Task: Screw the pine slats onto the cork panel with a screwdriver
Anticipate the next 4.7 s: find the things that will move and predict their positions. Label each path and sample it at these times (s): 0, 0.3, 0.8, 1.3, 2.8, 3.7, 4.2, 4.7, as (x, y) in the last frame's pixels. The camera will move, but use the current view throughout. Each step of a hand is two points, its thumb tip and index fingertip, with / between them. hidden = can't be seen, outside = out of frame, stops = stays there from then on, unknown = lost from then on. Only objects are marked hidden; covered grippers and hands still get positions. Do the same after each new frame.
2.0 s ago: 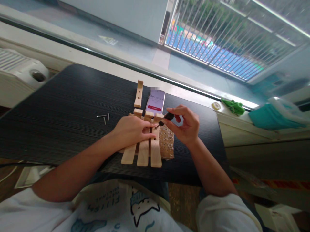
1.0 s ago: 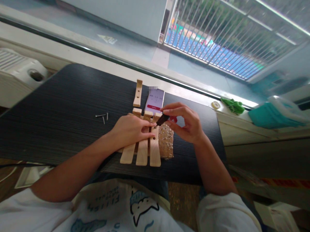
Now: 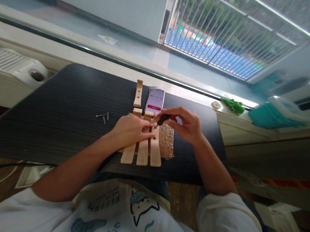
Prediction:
right hand: (165, 121)/(160, 113) (163, 122)/(162, 113) (161, 122)/(164, 113) (160, 120)/(165, 115) (165, 122)/(160, 113) (160, 122)/(165, 112) stops

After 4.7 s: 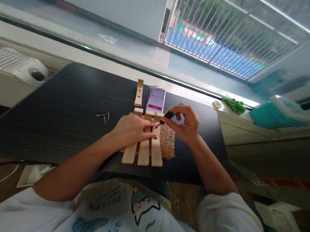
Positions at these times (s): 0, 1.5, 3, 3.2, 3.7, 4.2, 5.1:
right hand: (162, 118)/(168, 112) (164, 122)/(167, 113) (161, 120)/(169, 114) (167, 120)/(167, 114) (167, 121)/(168, 112) (168, 120)/(170, 114) (166, 119)/(161, 110)

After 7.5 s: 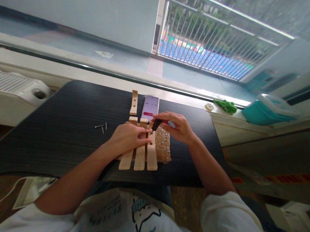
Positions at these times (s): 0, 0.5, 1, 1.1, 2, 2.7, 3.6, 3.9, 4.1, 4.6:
right hand: (159, 125)/(151, 116) (159, 125)/(156, 119) (156, 127)/(157, 120) (155, 126)/(158, 120) (155, 124)/(161, 121) (159, 125)/(155, 120) (157, 127)/(151, 120) (155, 128)/(151, 120) (155, 128)/(151, 120) (154, 126)/(153, 117)

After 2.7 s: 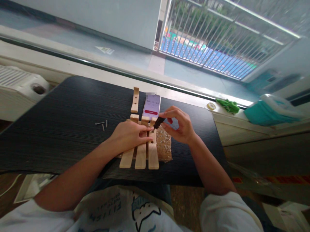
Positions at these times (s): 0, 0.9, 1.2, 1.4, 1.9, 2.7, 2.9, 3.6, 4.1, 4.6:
right hand: (161, 123)/(158, 118) (160, 125)/(153, 118) (158, 127)/(153, 118) (157, 127)/(153, 118) (156, 125)/(155, 115) (155, 123)/(156, 115) (155, 124)/(156, 116) (162, 125)/(158, 115) (161, 124)/(157, 116) (159, 124)/(159, 116)

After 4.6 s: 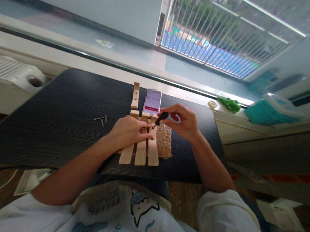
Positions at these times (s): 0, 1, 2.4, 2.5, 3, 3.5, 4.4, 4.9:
right hand: (160, 120)/(160, 112) (157, 120)/(164, 115) (162, 119)/(158, 112) (161, 118)/(159, 112) (160, 117)/(161, 110) (158, 119)/(163, 113) (160, 123)/(155, 112) (158, 123)/(154, 115)

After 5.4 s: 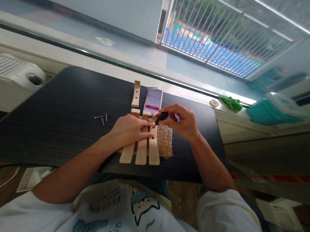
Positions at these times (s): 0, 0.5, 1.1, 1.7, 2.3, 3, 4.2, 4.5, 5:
black-handled screwdriver: (161, 117) (162, 116) (161, 116) (161, 116) (162, 117) (177, 114) (185, 113) stops
long silver screw: (99, 117) (99, 117) (99, 117) (99, 117) (99, 117) (99, 117) (99, 117) (101, 117) (96, 111)
left hand: (153, 134)/(148, 127) (153, 134)/(149, 125) (153, 133)/(151, 124) (154, 133)/(151, 123) (154, 133)/(151, 123) (152, 132)/(151, 124) (97, 119)/(98, 116) (100, 116)/(99, 118) (94, 112)/(94, 112)
right hand: (157, 122)/(158, 113) (155, 120)/(161, 111) (155, 117)/(163, 114) (156, 114)/(164, 113) (157, 116)/(164, 112) (184, 107)/(182, 105) (197, 105)/(191, 107) (196, 105)/(191, 107) (193, 106)/(190, 108)

